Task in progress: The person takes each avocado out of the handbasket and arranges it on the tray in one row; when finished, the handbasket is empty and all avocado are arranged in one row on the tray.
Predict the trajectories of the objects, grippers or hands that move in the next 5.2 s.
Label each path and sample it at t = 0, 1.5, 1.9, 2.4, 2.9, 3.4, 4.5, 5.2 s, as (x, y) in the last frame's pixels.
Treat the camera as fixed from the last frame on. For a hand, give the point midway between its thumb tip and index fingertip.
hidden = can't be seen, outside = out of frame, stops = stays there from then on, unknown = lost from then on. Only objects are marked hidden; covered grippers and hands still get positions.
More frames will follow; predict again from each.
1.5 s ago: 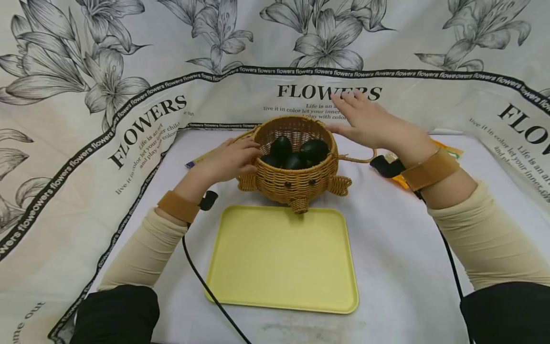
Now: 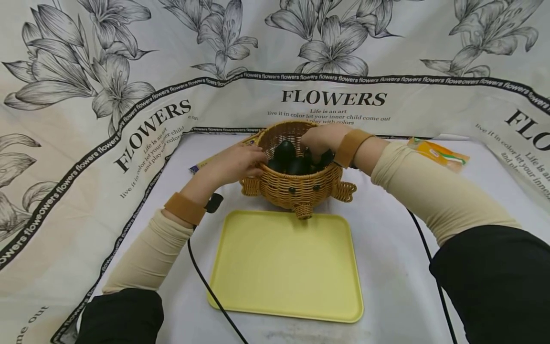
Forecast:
dark green avocado: (320, 158) (315, 156) (310, 147) hidden hidden hidden (332, 209) (335, 236)
right hand: (319, 158) (316, 159) (313, 146) (310, 152) (306, 174) (306, 183) (337, 214) (339, 241)

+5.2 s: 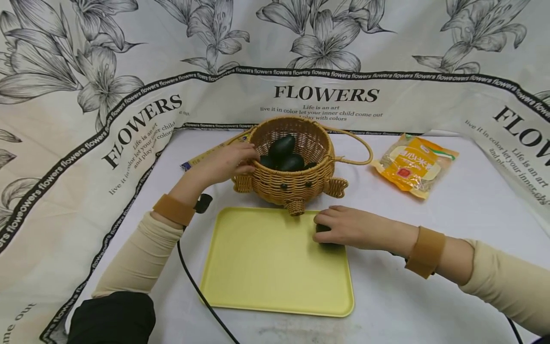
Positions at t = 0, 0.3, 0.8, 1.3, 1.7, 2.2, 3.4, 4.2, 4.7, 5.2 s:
dark green avocado: (327, 232) (328, 232) (314, 233) stops
dark green avocado: (281, 147) (281, 147) (281, 147) (281, 147) (281, 147) (281, 147) (271, 154) (272, 154) (272, 146) (273, 130)
right hand: (331, 237) (336, 237) (322, 195) (314, 133) (293, 120) (284, 134) (288, 153) (283, 151) (281, 146) (286, 132)

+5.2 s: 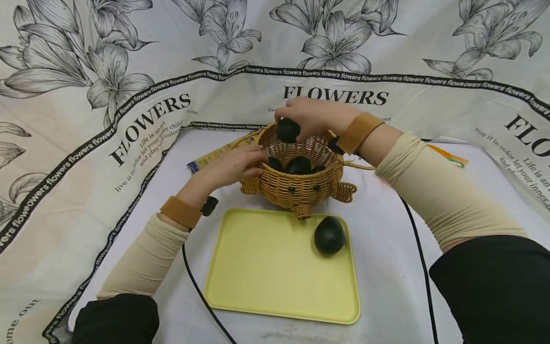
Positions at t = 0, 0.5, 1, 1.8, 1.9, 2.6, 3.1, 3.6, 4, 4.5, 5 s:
dark green avocado: (288, 131) (294, 150) (285, 200) (280, 238) (280, 238) (282, 235) (285, 236) (286, 236) (288, 229) stops
right hand: (296, 133) (300, 154) (291, 202) (288, 241) (288, 241) (289, 237) (291, 242) (289, 244) (288, 241) (287, 235) (286, 211)

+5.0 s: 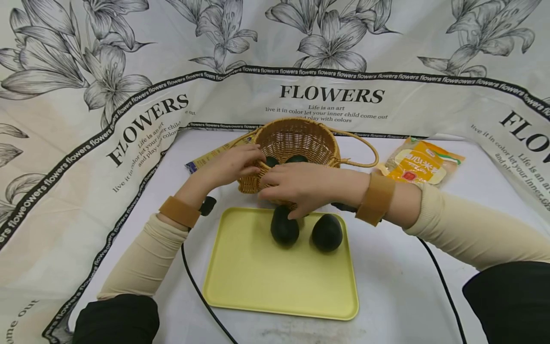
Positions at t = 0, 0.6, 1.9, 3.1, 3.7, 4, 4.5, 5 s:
right hand: (283, 209) (288, 167) (292, 138) (293, 152) (298, 162) (303, 167) stops

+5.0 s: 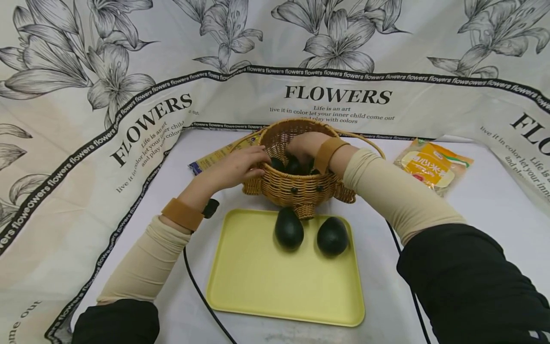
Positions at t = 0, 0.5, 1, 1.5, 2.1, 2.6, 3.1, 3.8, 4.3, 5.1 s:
dark green avocado: (298, 166) (292, 154) (289, 142) (290, 137) (287, 142) (287, 149) (283, 160) (269, 186) (263, 199) (248, 221)
right hand: (309, 167) (303, 153) (303, 143) (304, 139) (297, 144) (295, 150) (289, 162) (276, 187) (270, 199) (256, 221)

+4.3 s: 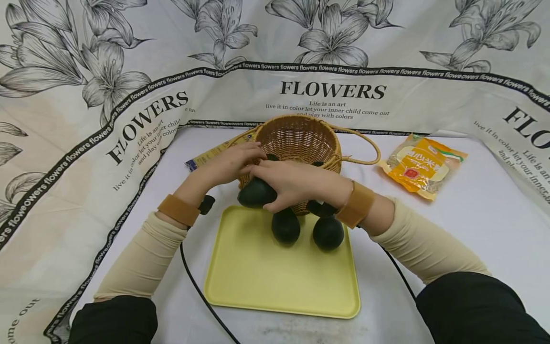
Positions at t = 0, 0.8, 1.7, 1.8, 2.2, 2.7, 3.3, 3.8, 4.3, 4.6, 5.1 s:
dark green avocado: (257, 193) (243, 215) (246, 219) (246, 220) (253, 230) (253, 223) stops
left hand: (272, 165) (273, 165) (273, 165) (273, 165) (273, 165) (272, 164) (271, 163) (272, 165) (275, 166) (277, 163) (288, 143)
right hand: (265, 194) (252, 216) (251, 218) (251, 217) (250, 219) (249, 216) (254, 194) (309, 152) (314, 153) stops

